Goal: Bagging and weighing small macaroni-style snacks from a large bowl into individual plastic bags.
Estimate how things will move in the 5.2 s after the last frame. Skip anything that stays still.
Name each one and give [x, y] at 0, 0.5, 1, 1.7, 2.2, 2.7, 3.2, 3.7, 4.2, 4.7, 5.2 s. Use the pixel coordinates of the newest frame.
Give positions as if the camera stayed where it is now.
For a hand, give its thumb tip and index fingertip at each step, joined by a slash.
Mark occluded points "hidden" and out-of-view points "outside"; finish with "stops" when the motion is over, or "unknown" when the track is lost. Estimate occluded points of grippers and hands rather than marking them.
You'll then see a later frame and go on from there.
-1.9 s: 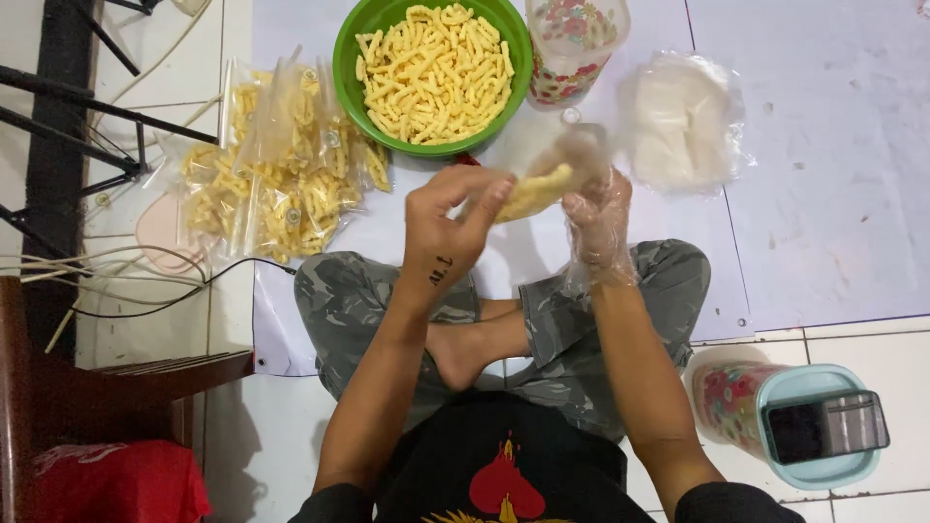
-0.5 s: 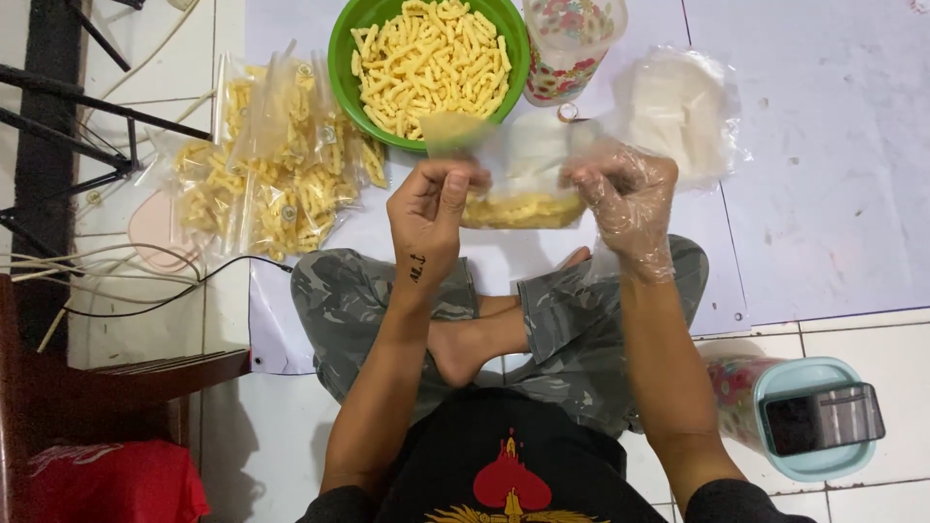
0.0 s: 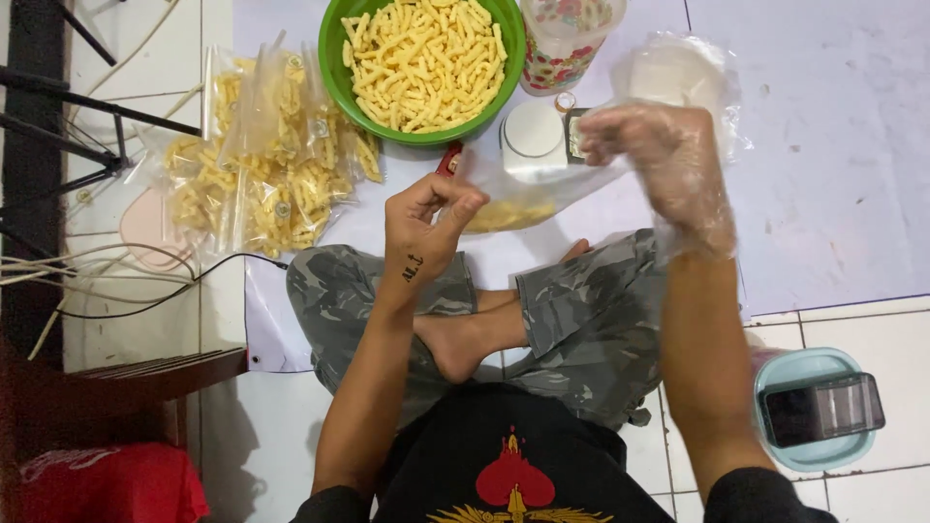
clear plastic bag of yellow snacks: [520, 198] [503, 216] [498, 229] [489, 227] [473, 208] [500, 202] [501, 182] [503, 181] [518, 187] [515, 221] [507, 233]
small white paper label: hidden hidden hidden hidden hidden hidden hidden [578, 127] [523, 182] [530, 199] [519, 213]
left hand: [485, 195]/[483, 201] [480, 213]/[480, 214] [475, 209]/[482, 213] [482, 184]/[448, 164] [448, 207]/[447, 181] [486, 193]/[486, 184] [477, 176]/[475, 166] [482, 175]/[479, 162] [517, 197]/[518, 171] [469, 209]/[464, 192] [478, 218]/[490, 213]
right hand: [629, 123]/[590, 123] [541, 205]/[540, 206] [525, 203]/[523, 210] [499, 214]/[494, 213] [507, 209]/[505, 211] [584, 120]/[583, 119] [589, 124]/[587, 119] [591, 124]/[580, 138] [530, 189]/[529, 188] [539, 204]/[550, 201] [532, 219]/[543, 210]

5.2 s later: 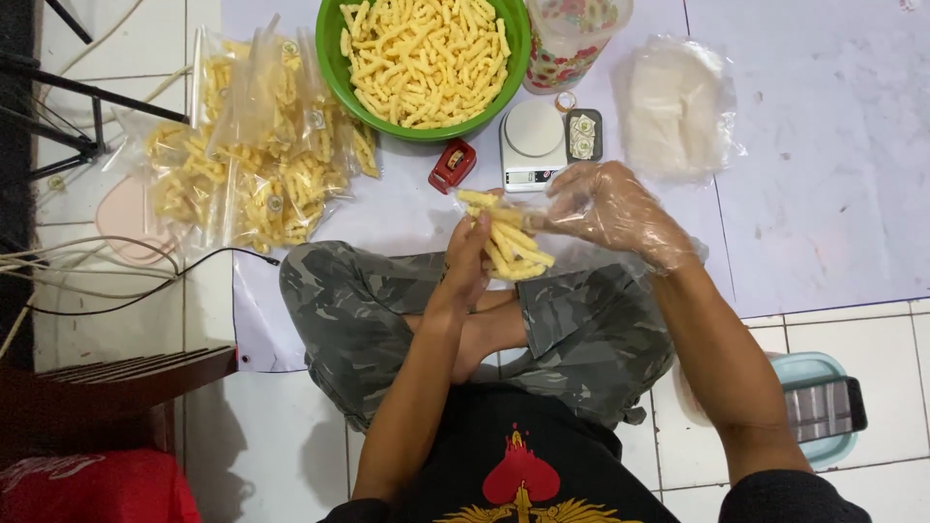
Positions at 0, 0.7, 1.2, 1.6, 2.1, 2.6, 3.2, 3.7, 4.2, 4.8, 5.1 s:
clear plastic bag of yellow snacks: [511, 238] [505, 234] [505, 229] [508, 228] [506, 227] [505, 231] [511, 223] [576, 241] [600, 276] [562, 212] [560, 204]
small white paper label: [530, 222] [513, 228] [515, 223] [515, 225] [512, 219] [503, 229] hidden hidden hidden hidden hidden
left hand: [479, 220]/[489, 213] [478, 207]/[489, 190] [479, 238]/[483, 208] [494, 246]/[486, 198] [486, 234]/[486, 200] [479, 218]/[488, 190] [492, 234]/[492, 204] [504, 261]/[502, 187] [552, 287]/[553, 268] [537, 226]/[531, 222] [507, 211]/[517, 180]
right hand: [544, 230]/[556, 220] [519, 233]/[522, 224] [524, 214]/[530, 214] [532, 215]/[530, 212] [520, 209]/[528, 213] [520, 229]/[525, 217] [529, 205]/[533, 208] [614, 204]/[560, 190] [611, 201]/[571, 206] [644, 236]/[619, 146] [602, 178]/[581, 166]

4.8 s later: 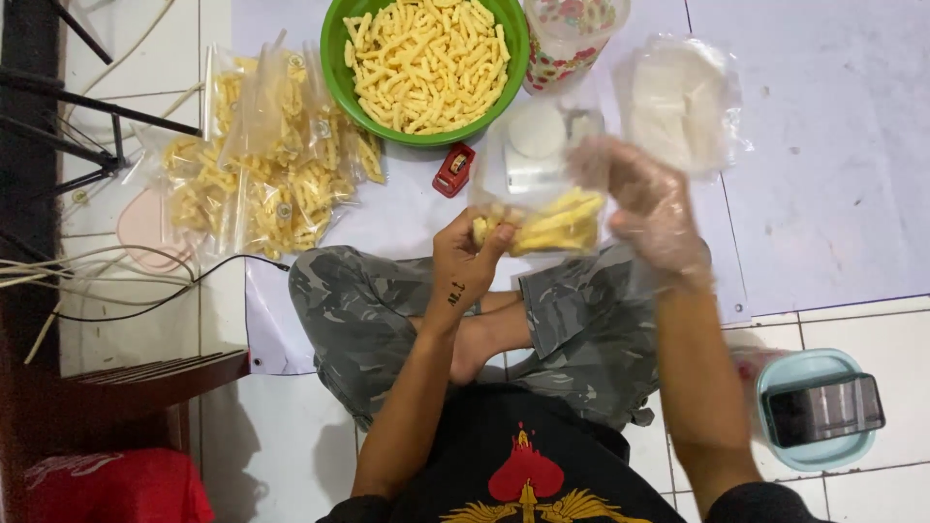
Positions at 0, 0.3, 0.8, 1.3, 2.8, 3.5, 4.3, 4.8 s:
clear plastic bag of yellow snacks: [541, 212] [533, 202] [526, 211] [523, 203] [516, 214] [516, 205] [497, 213] [515, 218]
left hand: [516, 226]/[512, 223] [483, 211]/[494, 183] [473, 203]/[482, 169] [494, 196]/[488, 169] [449, 183]/[475, 185] [469, 189]/[470, 165] [461, 190]/[455, 155] [458, 191]/[472, 177]
right hand: [609, 226]/[586, 145] [567, 175]/[551, 166] [573, 183]/[551, 184] [573, 169]/[548, 181] [580, 172]/[575, 178] [562, 168]/[564, 149] [552, 192]/[545, 176] [564, 175]/[554, 164]

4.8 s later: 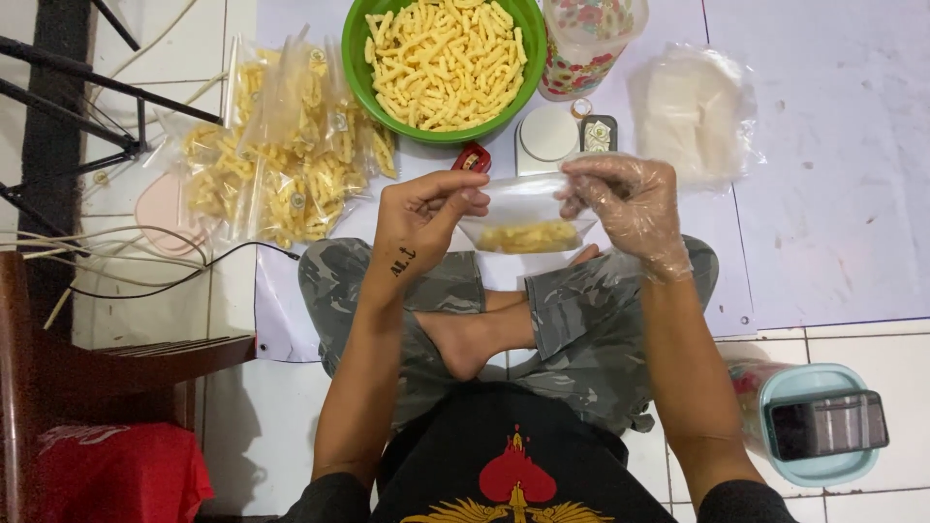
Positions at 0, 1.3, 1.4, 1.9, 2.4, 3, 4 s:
left hand: [472, 187]/[486, 175] [466, 178]/[477, 170] [460, 181]/[475, 175] [468, 188]/[473, 177] [484, 199]/[489, 196] [473, 202]/[480, 199] [471, 187]/[481, 174]
right hand: [577, 178]/[567, 167] [565, 175]/[567, 168] [573, 175]/[571, 171] [559, 191]/[568, 162] [533, 206]/[542, 180] [569, 210]/[559, 199] [577, 191]/[576, 175]

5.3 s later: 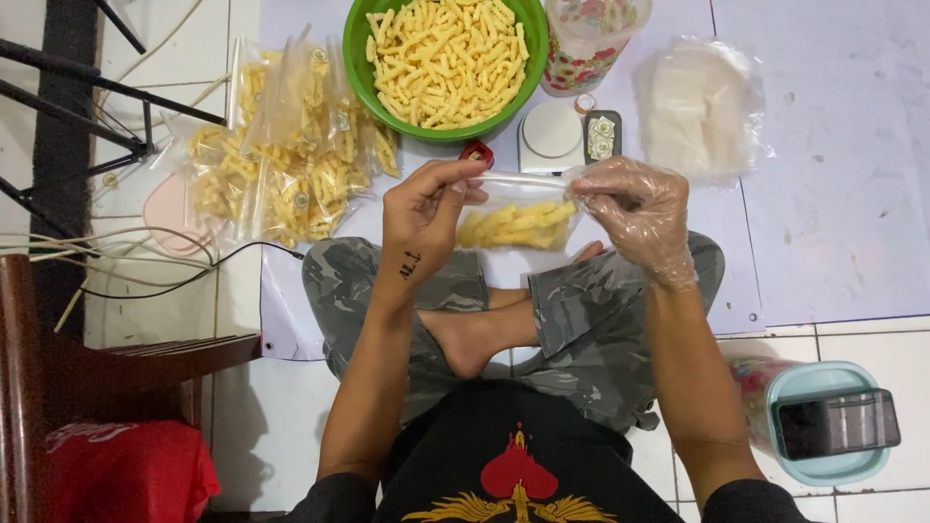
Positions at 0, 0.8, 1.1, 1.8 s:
left hand: [460, 175]/[484, 164] [465, 176]/[482, 167] [481, 193]/[486, 166] [505, 204]/[503, 202]
right hand: [578, 194]/[577, 189] [581, 188]/[585, 179] [591, 194]/[583, 191] [555, 216]/[554, 207]

